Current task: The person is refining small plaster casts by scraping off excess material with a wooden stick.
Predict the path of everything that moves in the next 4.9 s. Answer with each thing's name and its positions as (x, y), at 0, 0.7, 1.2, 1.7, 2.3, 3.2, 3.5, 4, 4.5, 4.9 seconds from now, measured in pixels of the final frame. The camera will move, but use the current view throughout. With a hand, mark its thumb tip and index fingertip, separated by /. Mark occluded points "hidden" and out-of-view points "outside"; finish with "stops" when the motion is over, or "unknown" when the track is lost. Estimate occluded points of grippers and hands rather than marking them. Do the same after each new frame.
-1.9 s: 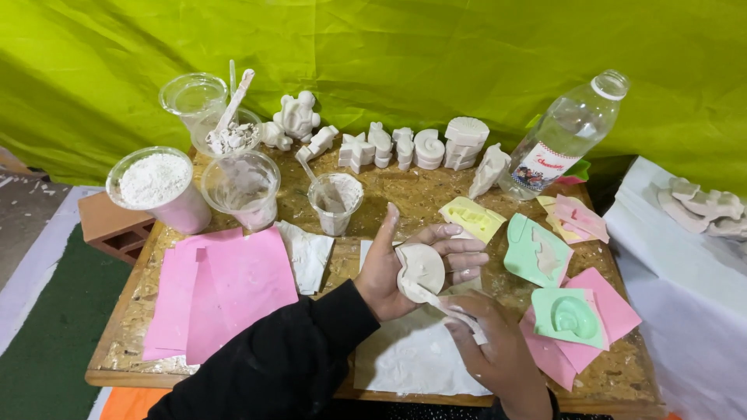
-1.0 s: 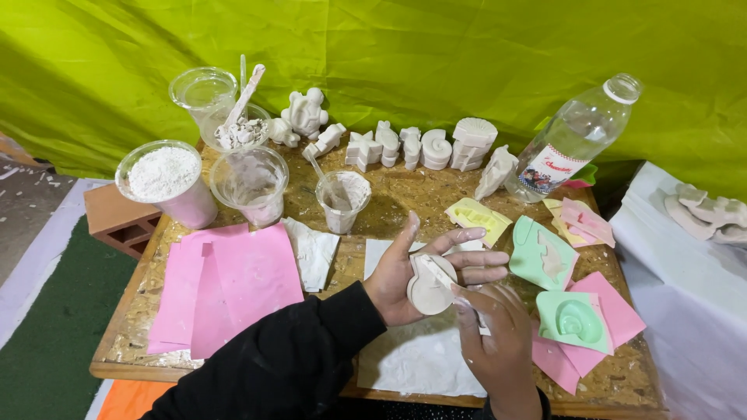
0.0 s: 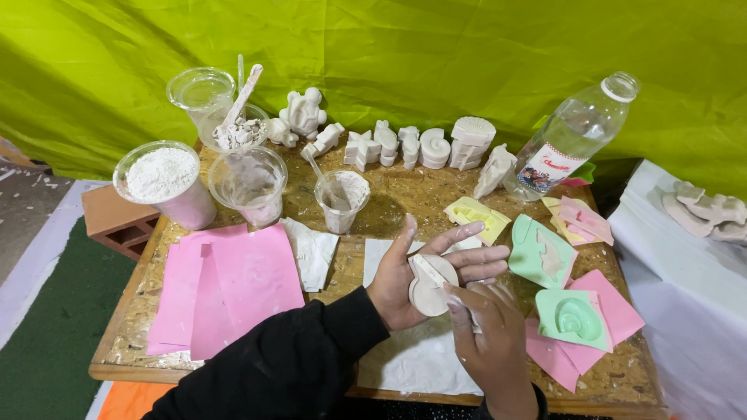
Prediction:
round snail-shell plaster cast: (433, 286) (434, 284) (432, 286) (433, 285) (430, 281) (422, 273) (425, 274) (434, 285) (441, 290) (465, 291)
flat wooden scraping stick: (445, 285) (440, 282) (443, 281) (446, 282) (451, 280) (429, 301) (432, 297) (480, 279) (492, 288) (512, 345)
left hand: (412, 216)/(484, 228) (412, 217)/(484, 231) (410, 217)/(483, 230) (409, 217)/(483, 230) (405, 214)/(477, 223) (402, 212)/(468, 218) (404, 212)/(473, 221) (415, 213)/(488, 234) (423, 227)/(483, 231) (427, 224)/(469, 210)
right hand: (454, 302)/(450, 289) (453, 303)/(447, 289) (454, 300)/(451, 286) (456, 300)/(454, 285) (460, 298)/(457, 282) (442, 314)/(432, 303) (445, 310)/(436, 302) (466, 295)/(475, 275) (445, 301)/(467, 299) (481, 301)/(512, 328)

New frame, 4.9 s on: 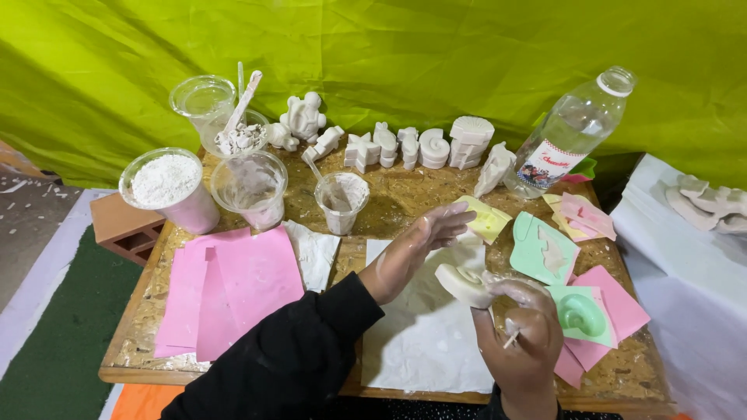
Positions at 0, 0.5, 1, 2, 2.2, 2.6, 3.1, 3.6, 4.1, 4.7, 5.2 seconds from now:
round snail-shell plaster cast: (463, 286) (492, 276) (455, 257) (453, 258) (431, 237) (453, 289) (453, 318) (455, 314) (455, 312) (455, 307) (456, 307)
flat wooden scraping stick: (511, 338) (561, 277) (551, 271) (507, 259) (499, 271) hidden hidden hidden hidden hidden hidden
left hand: (423, 220)/(466, 206) (477, 319)/(492, 229) (419, 226)/(476, 225) (418, 213)/(484, 233) (395, 199)/(459, 205) (441, 226)/(489, 275) (459, 247)/(489, 312) (458, 249)/(489, 319) (461, 249)/(494, 311) (460, 244)/(498, 306) (460, 243)/(499, 301)
right hand: (480, 296)/(511, 322) (493, 289)/(522, 296) (539, 282)/(494, 287) (513, 283)/(519, 268) (512, 280)/(505, 279) (474, 295)/(475, 269) (454, 299)/(452, 292) (458, 291)/(453, 287) (464, 291)/(456, 284) (465, 290)/(462, 273) (469, 289)/(461, 276)

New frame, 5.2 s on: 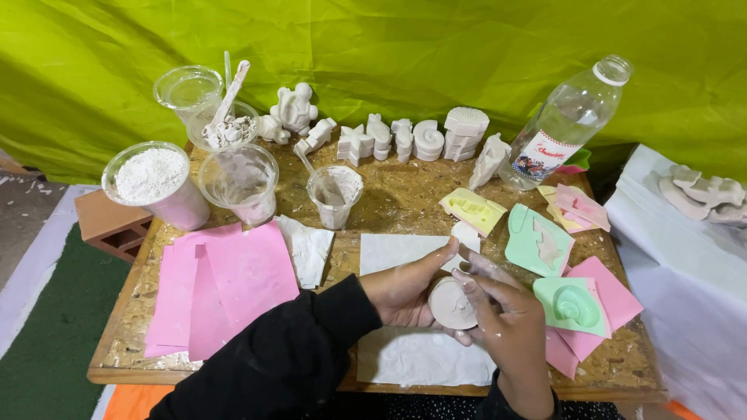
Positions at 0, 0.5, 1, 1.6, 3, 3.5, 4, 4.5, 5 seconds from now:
round snail-shell plaster cast: (453, 302) (452, 300) (452, 297) (451, 297) (462, 278) (460, 273) (455, 269) (448, 261) (454, 264)
left hand: (457, 238)/(496, 296) (455, 237)/(485, 300) (455, 235)/(494, 302) (457, 238)/(494, 285) (446, 245)/(486, 242) (441, 240)/(489, 238) (434, 235)/(481, 232) (413, 222)/(475, 229) (435, 230)/(491, 245)
right hand: (466, 285)/(458, 272) (470, 286)/(467, 280) (475, 282)/(472, 287) (471, 279)/(473, 291) (499, 272)/(493, 257) (498, 273)/(480, 264) (488, 272)/(481, 246) (450, 290)/(453, 268) (439, 291)/(434, 280)

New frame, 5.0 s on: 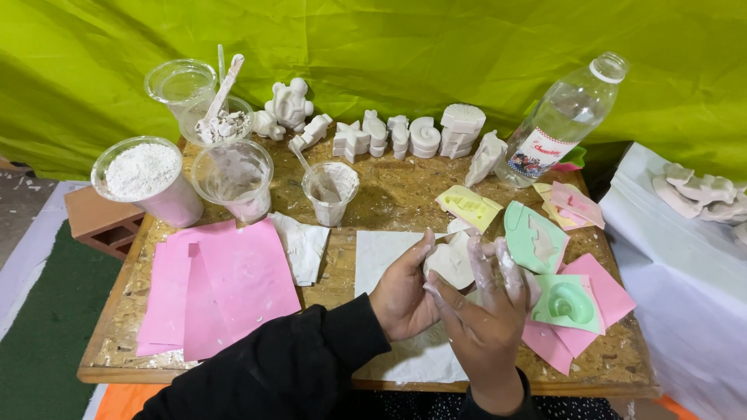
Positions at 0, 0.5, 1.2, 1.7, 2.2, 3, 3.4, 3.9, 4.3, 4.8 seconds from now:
round snail-shell plaster cast: (451, 261) (450, 262) (453, 260) (456, 257) (452, 256) (416, 226) (418, 226) (445, 259) (448, 269) (451, 270)
flat wooden scraping stick: hidden hidden hidden hidden hidden hidden (460, 272) (454, 267) (472, 262) (475, 262)
left hand: (431, 227)/(487, 242) (433, 227)/(478, 238) (427, 233)/(475, 231) (427, 239)/(466, 224) (424, 237)/(467, 229) (438, 237)/(441, 197) (396, 213)/(440, 200) (422, 220)/(469, 223) (427, 224)/(478, 236) (428, 225)/(483, 240)
right hand: (435, 288)/(430, 277) (436, 285)/(425, 281) (432, 283)/(438, 265) (439, 283)/(432, 270) (435, 281)/(427, 276) (431, 310)/(432, 298) (470, 282)/(462, 280) (460, 278)/(457, 265) (480, 273)/(476, 267) (483, 272)/(482, 267)

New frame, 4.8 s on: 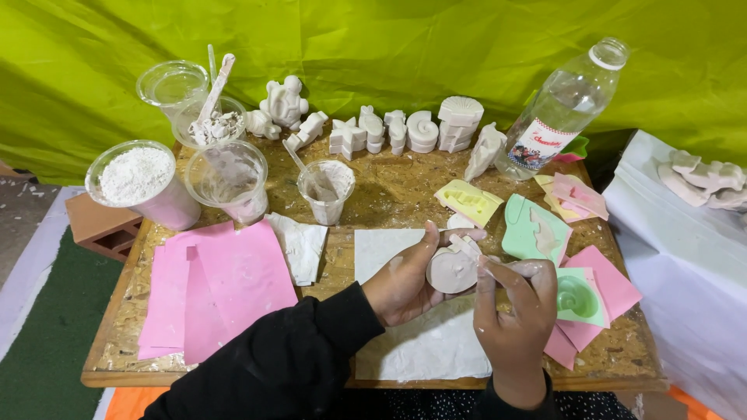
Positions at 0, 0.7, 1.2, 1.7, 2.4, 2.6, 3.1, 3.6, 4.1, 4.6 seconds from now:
round snail-shell plaster cast: (454, 266) (456, 268) (453, 268) (452, 267) (452, 267) (454, 267) (450, 260) (450, 259) (448, 251) (433, 234)
flat wooden scraping stick: (479, 258) (482, 263) (479, 263) (478, 261) (479, 260) (484, 256) (464, 262) (464, 263) (452, 267) (439, 271)
left hand: (429, 222)/(486, 235) (430, 224)/(485, 238) (430, 221)/(485, 236) (429, 222)/(485, 237) (431, 222)/(485, 236) (431, 221)/(484, 236) (413, 211)/(482, 229) (411, 211)/(477, 226) (400, 207)/(466, 218) (402, 209)/(434, 199)
right hand: (487, 268)/(486, 263) (492, 272)/(495, 270) (492, 272)/(490, 264) (490, 271)/(488, 265) (491, 270)/(491, 260) (498, 268)/(497, 257) (474, 274)/(474, 262) (474, 272)/(473, 264) (462, 276)/(460, 268) (448, 283)/(445, 271)

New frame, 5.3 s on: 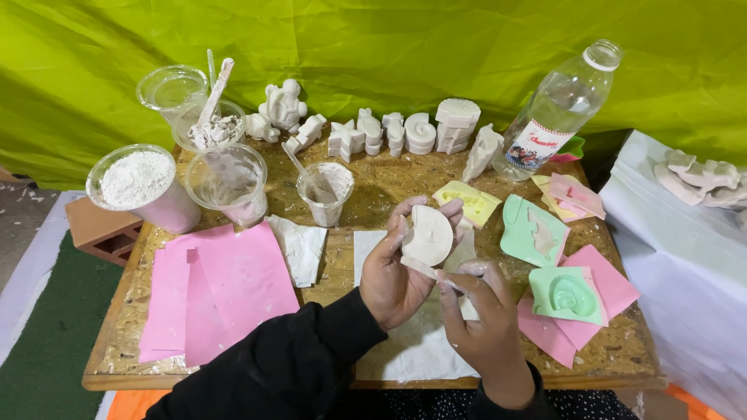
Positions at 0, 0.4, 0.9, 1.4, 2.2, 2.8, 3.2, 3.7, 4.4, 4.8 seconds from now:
round snail-shell plaster cast: (427, 237) (437, 244) (445, 257) (446, 267) (439, 248) (444, 252) (443, 256) stops
flat wooden scraping stick: (435, 274) (455, 263) (471, 260) (475, 259) (439, 272) (450, 264) (458, 265) (459, 263) (474, 257) (474, 254)
left hand: (405, 222)/(424, 204) (425, 230)/(449, 212) (442, 237)/(470, 226) (446, 247)/(473, 241) (413, 210)/(465, 218) (420, 212)/(467, 221) (427, 219)/(464, 223) (429, 218)/(471, 229) (435, 222)/(470, 229) (439, 224)/(473, 226)
right hand: (445, 287)/(443, 273) (465, 273)/(464, 263) (481, 270)/(479, 261) (489, 270)/(486, 262) (457, 283)/(443, 271) (464, 276)/(452, 263) (472, 275)/(459, 259) (476, 275)/(462, 259) (489, 267)/(478, 257) (490, 269)/(480, 257)

